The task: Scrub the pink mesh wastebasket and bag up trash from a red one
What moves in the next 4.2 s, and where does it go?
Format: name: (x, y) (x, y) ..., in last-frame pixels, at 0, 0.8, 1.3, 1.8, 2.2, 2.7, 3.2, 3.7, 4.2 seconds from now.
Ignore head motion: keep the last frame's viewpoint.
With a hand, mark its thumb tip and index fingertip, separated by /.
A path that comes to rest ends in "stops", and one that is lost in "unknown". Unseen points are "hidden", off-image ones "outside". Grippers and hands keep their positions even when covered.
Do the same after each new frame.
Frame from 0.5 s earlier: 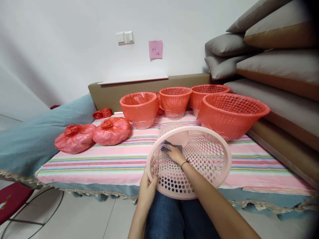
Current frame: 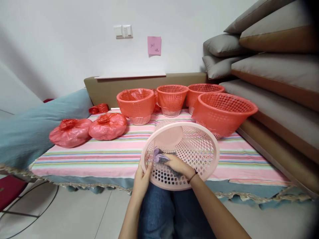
grey and purple scrubbing cloth: (164, 159) (182, 188) (178, 188) (181, 190) (174, 183) (164, 143) (160, 155) (162, 184) (182, 187)
left hand: (152, 163)/(148, 152) (150, 155)/(147, 147) (155, 169)/(147, 157) (148, 163)/(144, 150) (153, 168)/(146, 153) (151, 167)/(150, 155) (151, 164)/(149, 154) (149, 160)/(147, 151) (152, 166)/(145, 154)
right hand: (160, 161)/(154, 156) (182, 199)/(169, 199) (187, 200)/(166, 184) (183, 201)/(169, 198) (185, 187)/(167, 179) (165, 145)/(161, 138) (157, 153)/(151, 149) (168, 190)/(152, 190) (186, 194)/(173, 202)

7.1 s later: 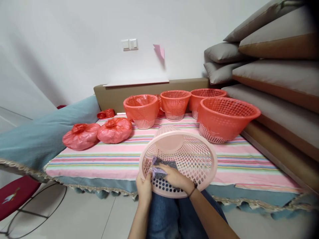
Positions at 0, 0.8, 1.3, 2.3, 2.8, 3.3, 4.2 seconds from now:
grey and purple scrubbing cloth: (162, 169) (186, 191) (187, 182) (178, 188) (173, 191) (189, 186) (177, 160)
right hand: (162, 176)/(152, 166) (188, 204)/(172, 199) (188, 187)/(172, 180) unknown

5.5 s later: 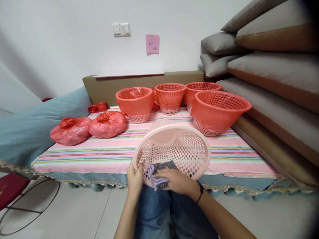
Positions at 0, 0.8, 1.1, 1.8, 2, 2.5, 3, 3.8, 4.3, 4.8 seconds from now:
pale pink mesh wastebasket: (171, 153) (172, 156) (174, 157) (177, 157) (175, 156) (175, 155) (172, 157) (173, 157) (178, 157) (176, 155)
grey and purple scrubbing cloth: (161, 175) (179, 178) (174, 169) (161, 145) (161, 145) (158, 153) (161, 179) (173, 160) (165, 143) (159, 152)
left hand: (144, 160)/(140, 151) (148, 165)/(140, 154) (147, 160)/(143, 151) (146, 162)/(143, 155) (146, 162)/(143, 154) (146, 161)/(143, 152) (144, 158)/(141, 151) (148, 166)/(142, 155) (150, 162)/(148, 152) (149, 162)/(147, 151)
right hand: (165, 181)/(150, 177) (181, 186)/(170, 189) unknown

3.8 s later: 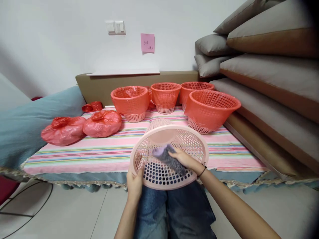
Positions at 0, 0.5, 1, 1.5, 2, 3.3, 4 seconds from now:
grey and purple scrubbing cloth: (169, 158) (161, 142) (156, 150) (173, 177) (176, 172) (156, 149) (177, 177)
left hand: (145, 164)/(139, 153) (146, 160)/(144, 150) (145, 160)/(144, 149) (142, 157)/(141, 147) (145, 163)/(138, 154) (141, 161)/(137, 151) (139, 155)/(140, 143)
right hand: (168, 153)/(163, 152) (155, 143)/(152, 139) (151, 151)/(147, 146) (174, 188)/(166, 189) (178, 182)/(166, 178) (150, 151)/(146, 150) (182, 190)/(171, 190)

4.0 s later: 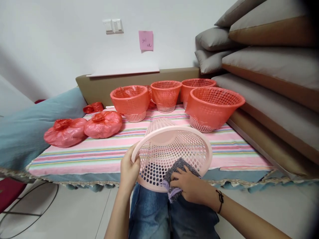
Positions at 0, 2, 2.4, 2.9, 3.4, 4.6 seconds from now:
grey and purple scrubbing cloth: (178, 177) (156, 160) (169, 186) (175, 184) (177, 179) (159, 156)
left hand: (139, 157)/(140, 144) (136, 163)/(137, 156) (138, 163)/(138, 160) (139, 162)/(138, 152) (143, 162)/(139, 153) (141, 162)/(140, 149)
right hand: (183, 191)/(172, 190) (156, 168)/(151, 169) (175, 199)/(159, 198) (180, 200)/(167, 199) (180, 186)/(169, 185) (155, 159)/(149, 156)

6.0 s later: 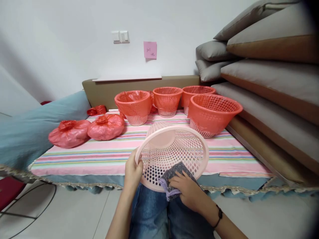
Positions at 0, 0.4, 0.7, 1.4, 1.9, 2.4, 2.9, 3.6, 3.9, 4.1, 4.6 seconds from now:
grey and purple scrubbing cloth: (175, 179) (170, 158) (164, 141) (172, 161) (179, 179) (180, 180) (182, 176) (162, 147) (161, 152) (160, 156) (182, 177)
left hand: (143, 159)/(143, 148) (144, 165)/(139, 154) (144, 166)/(141, 154) (144, 166)/(141, 155) (141, 159)/(145, 144) (144, 168)/(139, 158) (142, 162)/(141, 149) (146, 165)/(143, 153) (146, 164)/(143, 152) (146, 164)/(144, 152) (143, 159)/(144, 146)
right hand: (183, 195)/(166, 189) (169, 155)/(164, 150) (164, 148)/(156, 142) unknown

